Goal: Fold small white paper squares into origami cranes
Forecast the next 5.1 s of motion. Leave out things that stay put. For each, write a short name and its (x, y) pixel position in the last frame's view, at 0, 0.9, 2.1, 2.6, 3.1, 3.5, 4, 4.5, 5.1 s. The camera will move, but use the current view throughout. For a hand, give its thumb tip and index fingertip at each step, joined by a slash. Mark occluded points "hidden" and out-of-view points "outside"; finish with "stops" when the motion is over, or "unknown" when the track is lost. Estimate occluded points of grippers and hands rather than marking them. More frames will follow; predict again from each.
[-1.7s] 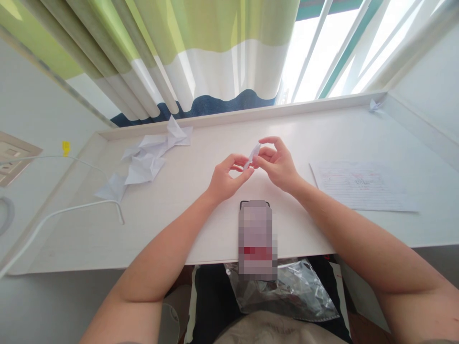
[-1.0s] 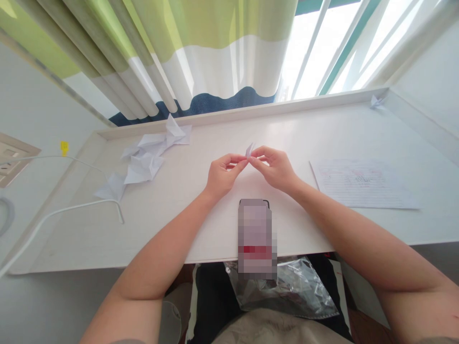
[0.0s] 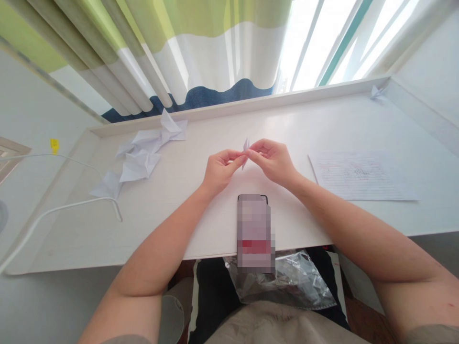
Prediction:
left hand: (251, 156)/(245, 158) (246, 154)/(243, 158) (246, 158)/(245, 160) (248, 153)/(241, 149) (247, 153)/(236, 154) (247, 154)/(241, 150) (249, 159)/(239, 139) (246, 159)/(238, 148) (239, 156)/(237, 155)
right hand: (244, 152)/(248, 155) (246, 153)/(250, 148) (243, 155)/(248, 159) (243, 152)/(248, 150) (242, 153)/(248, 154) (242, 153)/(246, 146) (244, 155)/(247, 143) (243, 157)/(246, 146) (243, 159)/(245, 149)

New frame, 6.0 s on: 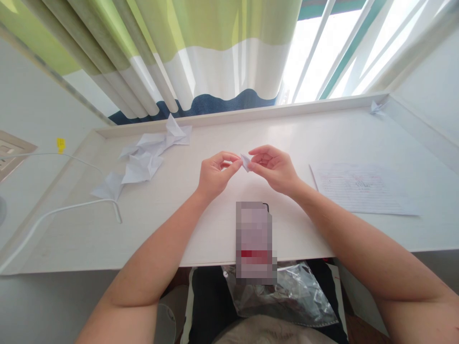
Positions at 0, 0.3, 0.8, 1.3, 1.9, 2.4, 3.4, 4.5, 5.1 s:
left hand: (243, 162)/(240, 163) (244, 161)/(237, 161) (240, 163)/(235, 154) (242, 163)/(244, 159) (240, 164)/(242, 165) (239, 165)/(238, 161) stops

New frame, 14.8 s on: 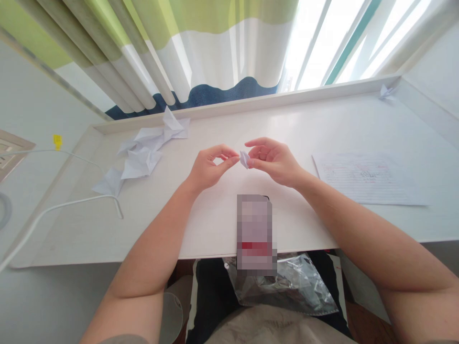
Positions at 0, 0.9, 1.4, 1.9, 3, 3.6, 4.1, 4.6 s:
left hand: (242, 158)/(237, 159) (240, 158)/(236, 161) (240, 160)/(239, 159) (241, 156)/(240, 161) (247, 158)/(242, 154) (252, 160)/(245, 165) (251, 159)/(244, 164) (241, 153)/(240, 157)
right hand: (246, 163)/(245, 148) (245, 163)/(244, 148) (245, 163)/(245, 148) (245, 163)/(245, 148) (246, 161)/(246, 146) (247, 158)/(247, 148) (250, 154)/(255, 148) (246, 159)/(248, 148)

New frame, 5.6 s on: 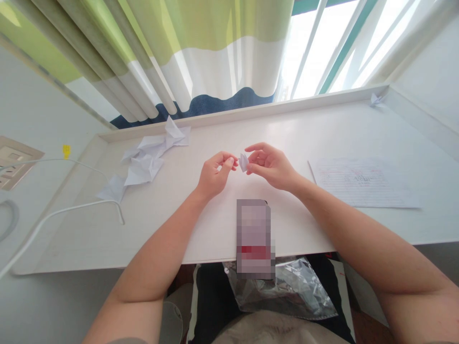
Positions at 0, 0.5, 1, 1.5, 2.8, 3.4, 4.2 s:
left hand: (233, 159)/(237, 163) (237, 161)/(237, 166) (240, 164)/(244, 156) (246, 170)/(240, 161) (247, 165)/(243, 159) (246, 163)/(246, 160) (248, 177)/(246, 166)
right hand: (244, 168)/(245, 154) (244, 169)/(243, 153) (243, 167)/(247, 156) (245, 167)/(253, 156) (244, 164)/(247, 158) (245, 163)/(247, 157) (243, 165)/(250, 164)

